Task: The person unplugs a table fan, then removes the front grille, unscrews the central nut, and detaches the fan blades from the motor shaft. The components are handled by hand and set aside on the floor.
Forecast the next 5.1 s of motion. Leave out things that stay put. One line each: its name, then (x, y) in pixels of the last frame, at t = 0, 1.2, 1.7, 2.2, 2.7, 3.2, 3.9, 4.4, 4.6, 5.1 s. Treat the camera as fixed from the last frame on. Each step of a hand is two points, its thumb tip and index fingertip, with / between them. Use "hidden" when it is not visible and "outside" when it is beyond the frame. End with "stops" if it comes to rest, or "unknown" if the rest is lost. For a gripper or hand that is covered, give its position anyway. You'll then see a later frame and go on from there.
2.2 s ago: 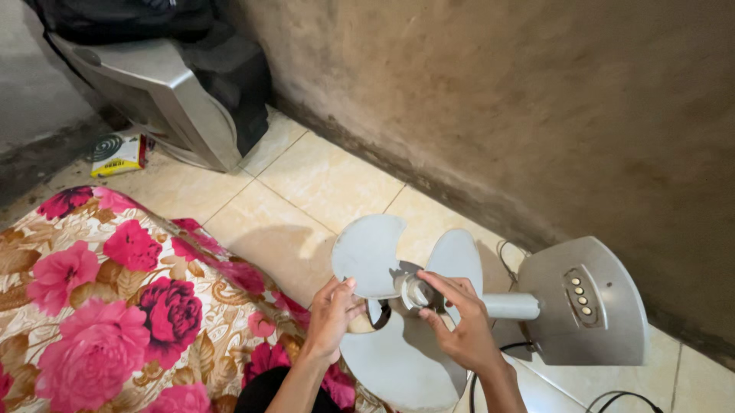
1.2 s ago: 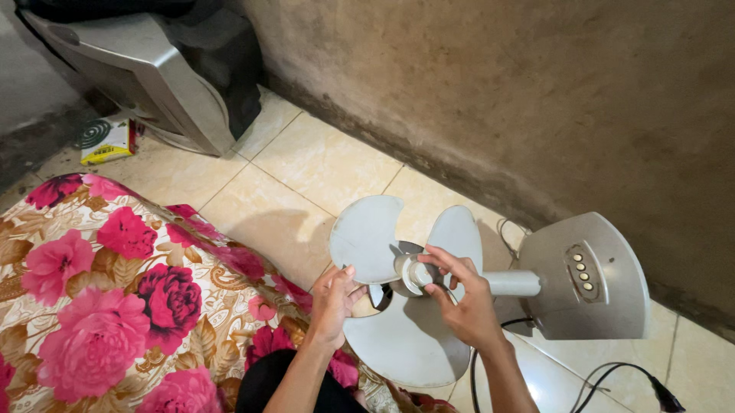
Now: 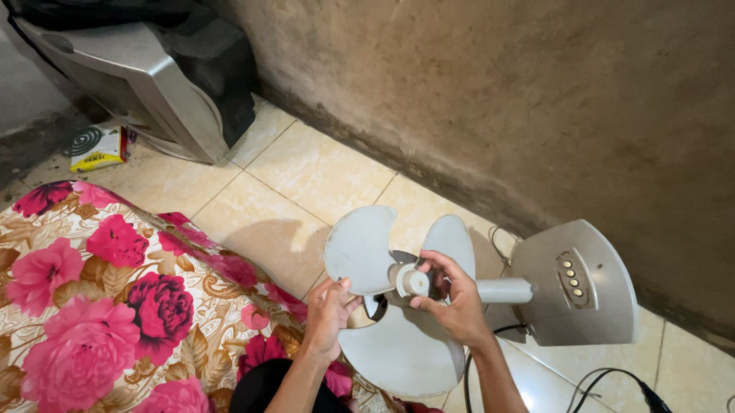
right hand: (410, 304)/(420, 258) (416, 306)/(418, 274) (414, 306)/(414, 265) (405, 301)/(423, 279) (421, 304)/(411, 272) (412, 312)/(419, 269) (411, 310)/(421, 275) (416, 305)/(416, 277) (412, 305)/(424, 279) (417, 305)/(414, 275)

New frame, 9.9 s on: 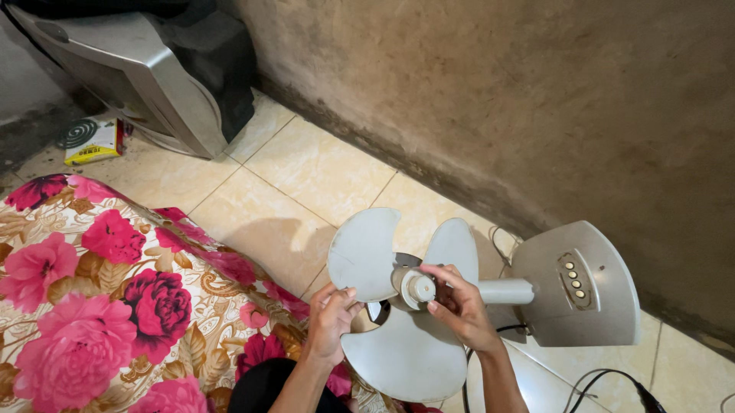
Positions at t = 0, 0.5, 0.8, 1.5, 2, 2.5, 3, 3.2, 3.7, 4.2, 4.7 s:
right hand: (426, 306)/(420, 271) (415, 308)/(429, 276) (422, 306)/(420, 275) (424, 307)/(420, 269) (409, 307)/(430, 279) (427, 302)/(418, 278) (413, 309)/(424, 273) (422, 306)/(415, 273) (410, 306)/(427, 277) (419, 306)/(418, 277) (419, 314)/(422, 269)

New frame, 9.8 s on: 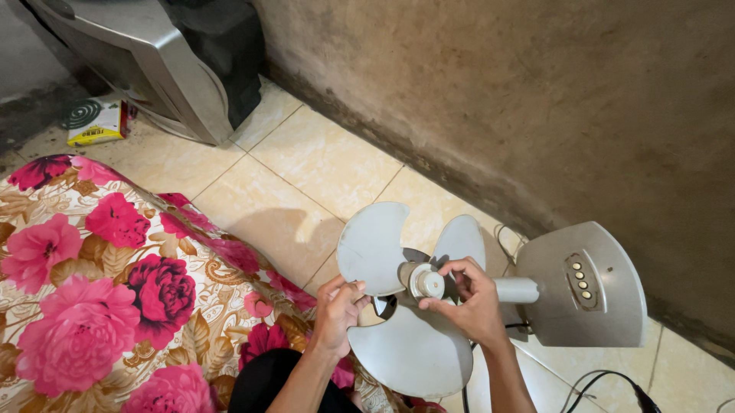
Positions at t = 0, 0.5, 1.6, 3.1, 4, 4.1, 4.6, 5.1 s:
white round blade nut: (428, 283) (429, 285) (434, 285) (441, 269) (444, 244) (442, 243) (472, 257) (508, 284)
grey three-blade fan propeller: (410, 286) (411, 287) (412, 286) (408, 287) (416, 288) (416, 287) (410, 276) (400, 252)
left hand: (360, 286)/(369, 279) (361, 286)/(370, 281) (361, 287)/(370, 282) (353, 286)/(361, 286) (357, 289)/(370, 284) (357, 289)/(369, 284) (347, 272)/(348, 277) (334, 246)/(344, 253)
right hand: (420, 305)/(440, 273) (434, 303)/(428, 272) (434, 303)/(436, 273) (442, 295)/(432, 258) (436, 262)/(477, 212) (435, 261)/(476, 211) (459, 273)/(477, 235) (479, 296)/(503, 265)

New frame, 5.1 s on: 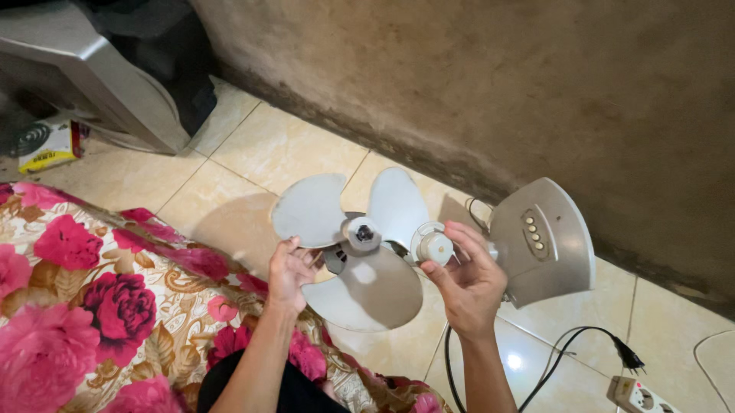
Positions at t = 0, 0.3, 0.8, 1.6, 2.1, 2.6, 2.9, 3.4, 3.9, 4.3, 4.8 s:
white round blade nut: (433, 245) (447, 252) (439, 272) (418, 301) (417, 301) (420, 304) (420, 304) hidden hidden hidden hidden
grey three-blade fan propeller: (361, 235) (353, 223) (345, 220) (342, 220) (344, 219) (349, 220) (364, 227) (367, 243) (362, 241) (367, 239) (387, 226)
grey table fan body: (494, 251) (485, 250) (472, 253) (465, 250) (466, 250) (471, 252) (484, 254) (486, 259) (477, 260) (477, 259) (492, 262)
left hand: (293, 237)/(305, 244) (287, 228)/(302, 223) (282, 230)/(295, 221) (281, 233)/(294, 224) (283, 234)/(296, 224) (287, 235)/(296, 230) (299, 246)/(307, 246) (293, 274)/(296, 249) (274, 270)/(280, 240) (315, 268)/(300, 245) (306, 258)/(289, 236)
right hand: (424, 264)/(445, 231) (433, 268)/(453, 235) (428, 284)/(442, 262) (413, 311)/(424, 294) (411, 310)/(428, 291) (436, 267)/(430, 260) (412, 252)/(404, 240) (394, 278)/(392, 254) (390, 277)/(388, 254) (398, 272)/(394, 249) (417, 268)/(415, 245)

